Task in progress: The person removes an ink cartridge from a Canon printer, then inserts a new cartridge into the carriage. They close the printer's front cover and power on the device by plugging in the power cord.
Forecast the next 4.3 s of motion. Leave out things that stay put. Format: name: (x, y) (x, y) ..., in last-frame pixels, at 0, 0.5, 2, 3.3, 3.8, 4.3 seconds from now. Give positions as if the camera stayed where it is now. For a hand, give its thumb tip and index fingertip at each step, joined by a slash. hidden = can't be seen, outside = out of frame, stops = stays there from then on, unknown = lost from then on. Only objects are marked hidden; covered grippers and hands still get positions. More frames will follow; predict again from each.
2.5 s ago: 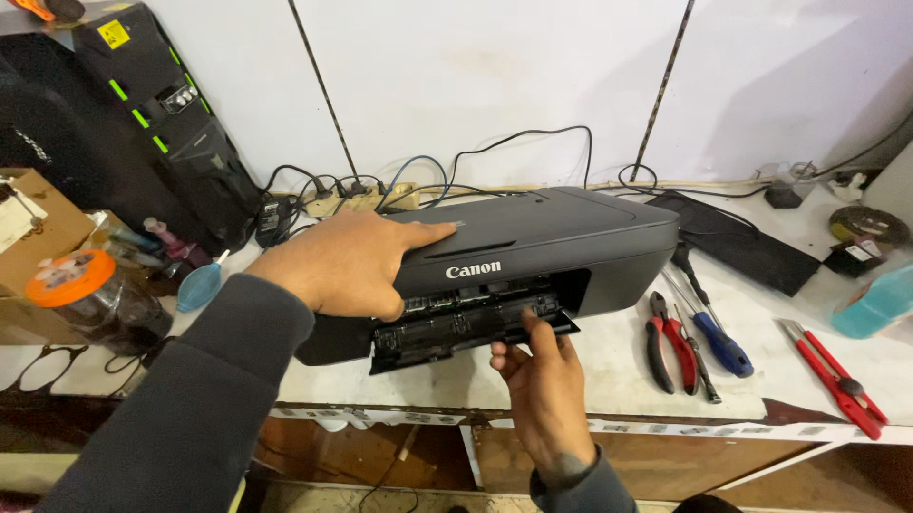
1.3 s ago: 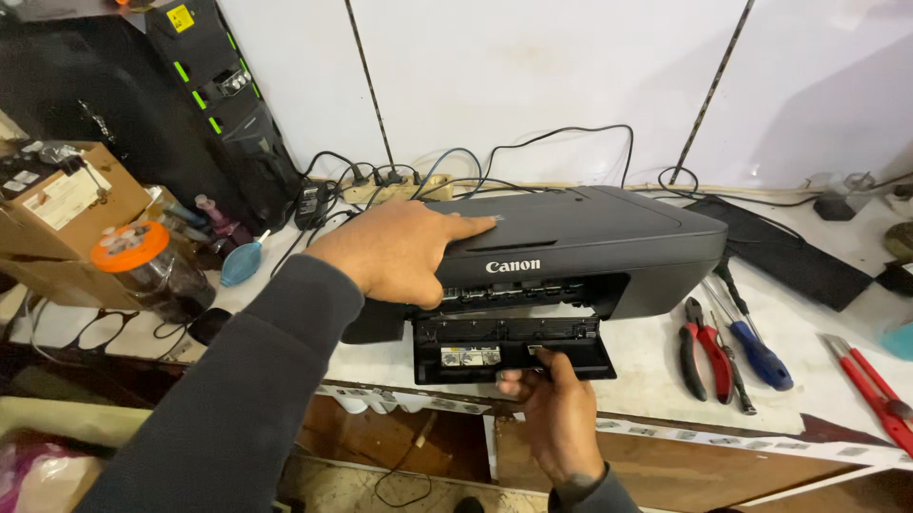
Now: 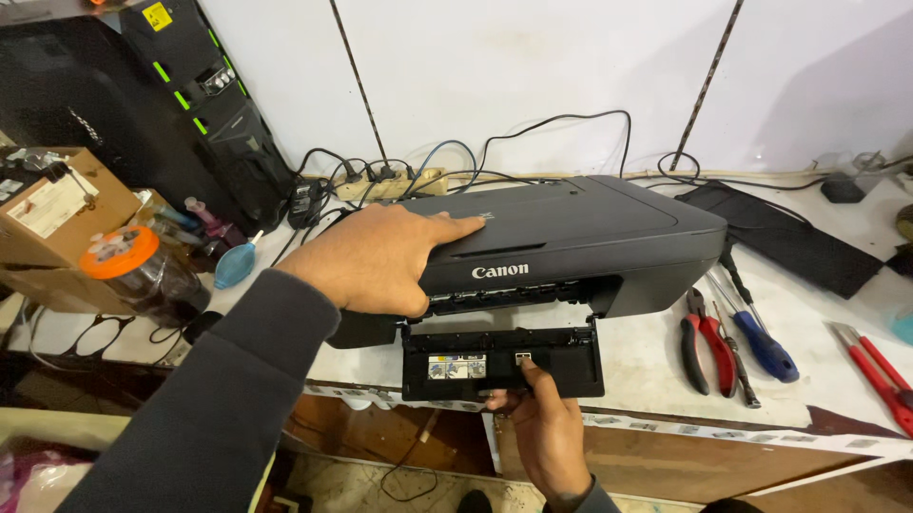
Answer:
black printer front cover: (502, 363) (495, 401) (485, 379) (494, 393) (488, 394) (496, 334)
left hand: (399, 293)/(490, 220) (407, 295)/(494, 221) (413, 277)/(487, 206) (396, 280)/(482, 217) stops
right hand: (528, 366)/(522, 361) (506, 401)/(482, 412) (513, 388)/(503, 390) (497, 396)/(496, 409) (495, 402)/(490, 414) (517, 331)/(503, 335)

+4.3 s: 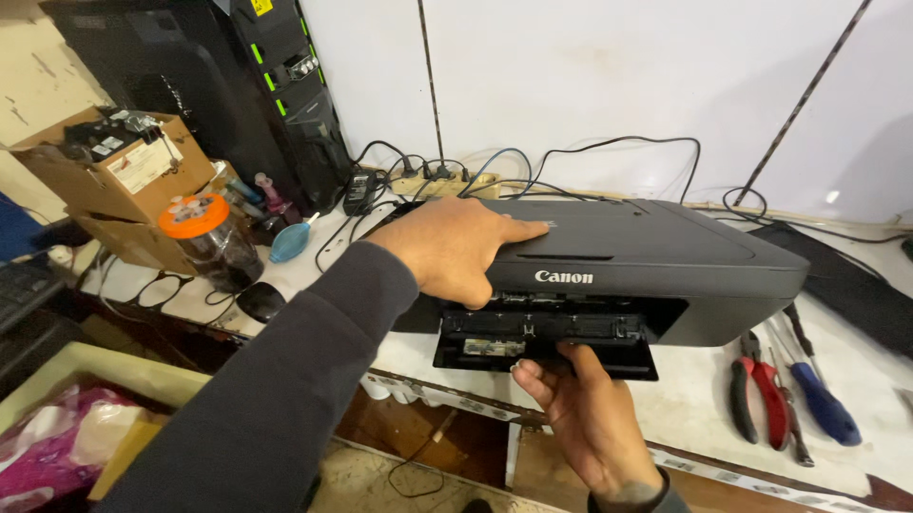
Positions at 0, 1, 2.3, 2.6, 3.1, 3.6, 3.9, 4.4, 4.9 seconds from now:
black printer front cover: (542, 343) (540, 352) (547, 331) (556, 308) (555, 307) (555, 330) (555, 302) (559, 292) (560, 302)
left hand: (464, 281)/(552, 228) (467, 282)/(554, 228) (468, 283)/(557, 227) (474, 288)/(557, 223) (480, 289)/(555, 220) (494, 295)/(555, 219) (515, 314)/(557, 214) (484, 290)/(552, 219) (475, 296)/(559, 225)
right hand: (566, 343)/(550, 345) (612, 364)/(609, 341) (616, 328)/(591, 323) (615, 330)/(606, 326) (562, 369)/(626, 326) (543, 396)/(557, 347) (508, 398)/(529, 332) (509, 351)/(525, 288) (520, 374)/(536, 299)

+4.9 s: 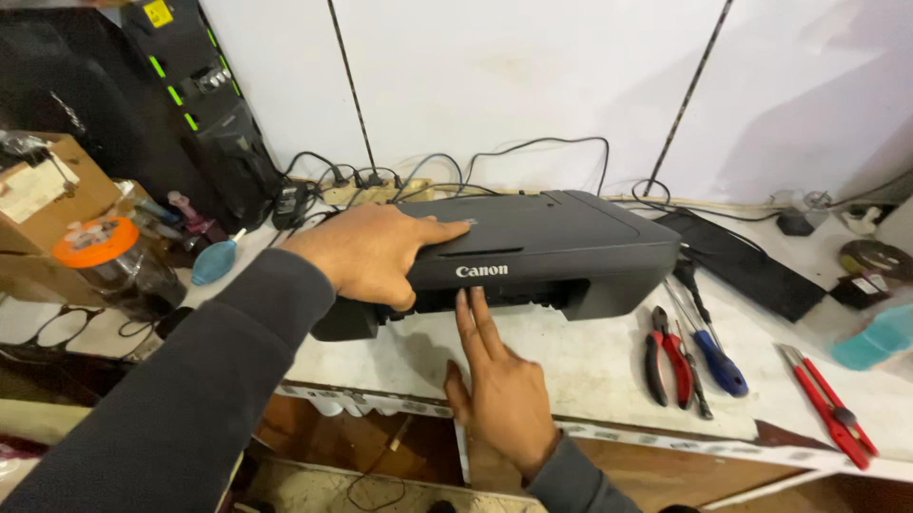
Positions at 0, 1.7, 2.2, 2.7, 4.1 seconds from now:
black Canon printer: (496, 259) (486, 301) (488, 287) (489, 308) (503, 289)
black power cord: (542, 140) (542, 140) (542, 140) (542, 140) (498, 177)
left hand: (398, 298)/(474, 224) (462, 389)/(447, 280) (299, 322)/(319, 301) (269, 219)/(301, 203) (278, 231)/(282, 226)

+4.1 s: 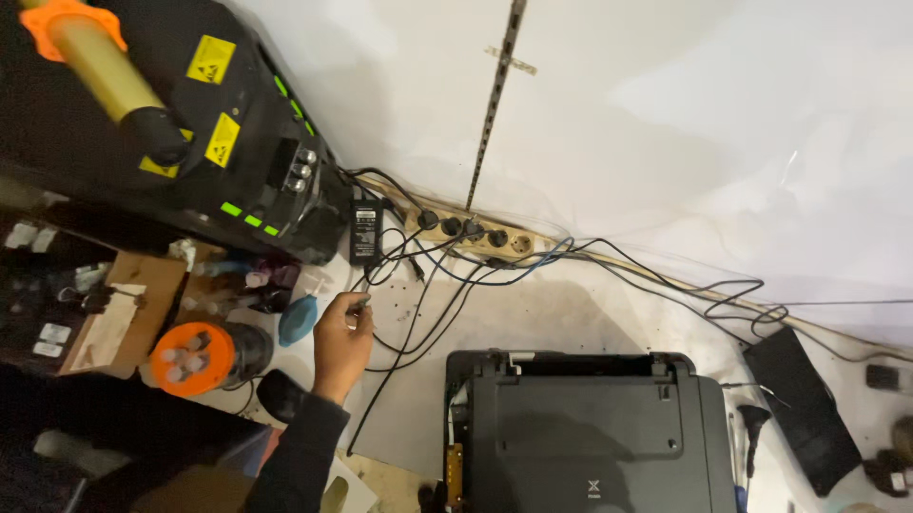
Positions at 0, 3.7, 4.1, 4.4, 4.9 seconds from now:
black power cord: (606, 245) (611, 252) (613, 253) (606, 253) (627, 250)
left hand: (365, 311)/(367, 299) (473, 210)/(473, 218) (485, 248)/(482, 258) (513, 239)/(509, 242) (443, 258)/(442, 258)

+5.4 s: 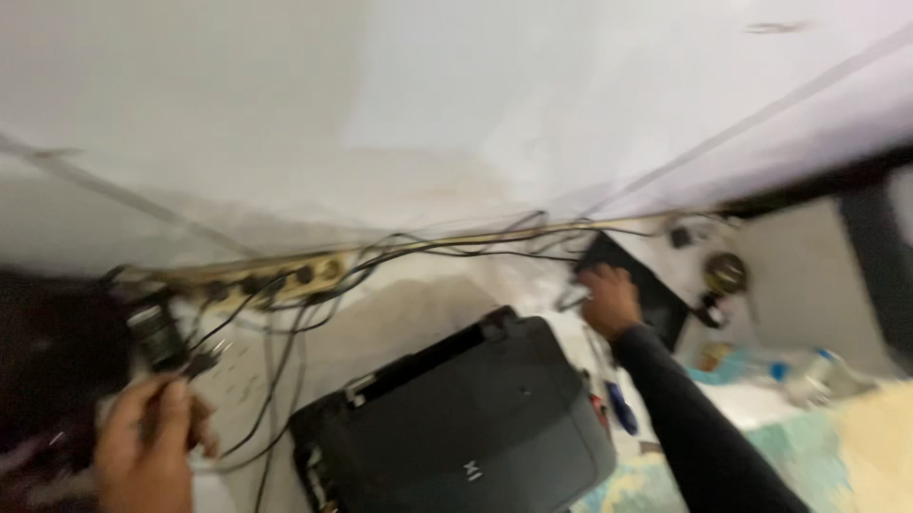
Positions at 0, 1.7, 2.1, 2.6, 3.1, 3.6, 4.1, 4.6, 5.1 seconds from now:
black power cord: (411, 239) (393, 276) (398, 291) (423, 288) (421, 286) (396, 298) (321, 314) (359, 322) (361, 305)
left hand: (179, 389)/(181, 380) (71, 432)/(87, 427) (252, 329)/(257, 323) (326, 273)/(325, 274) (333, 278)/(335, 268) (272, 371)/(273, 334) (303, 401)/(306, 366) (288, 391)/(296, 381) (286, 383)/(284, 377)

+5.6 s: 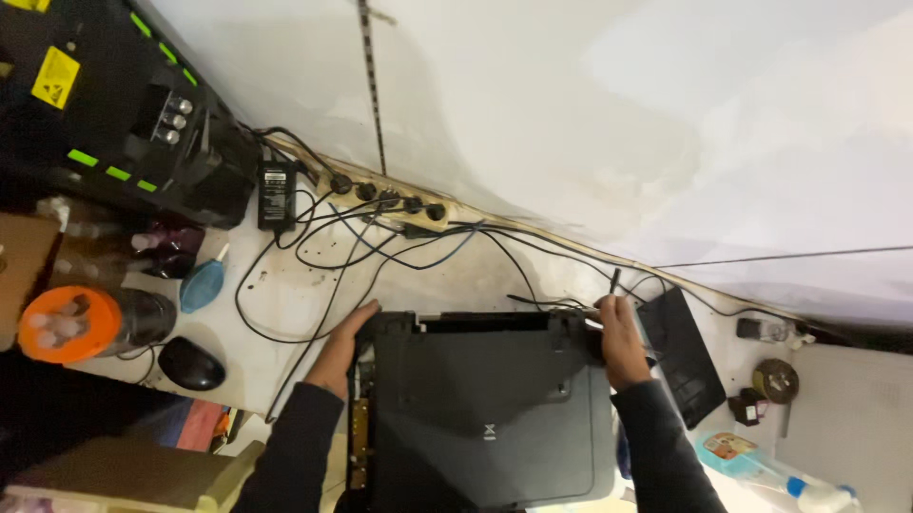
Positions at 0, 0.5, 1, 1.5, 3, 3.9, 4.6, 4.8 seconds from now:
black Canon printer: (485, 416) (485, 437) (493, 436) (483, 432) (477, 438) (485, 427) (478, 398) (483, 390)
black power cord: (511, 261) (521, 273) (531, 273) (529, 274) (512, 271) (507, 259) (515, 257) (515, 257)
left hand: (379, 301)/(371, 299) (390, 336)/(392, 336) (389, 361)/(397, 355) (380, 381)/(379, 363) (380, 385)/(382, 352) (394, 377)/(387, 324) (361, 288)/(369, 287) (366, 279)/(365, 255)
right hand: (609, 291)/(597, 301) (645, 345)/(630, 348) (706, 335)/(691, 343) (539, 335)/(535, 337) (490, 345)/(488, 341) (487, 334)/(487, 335) (625, 402)/(620, 388) (612, 410)/(608, 403)

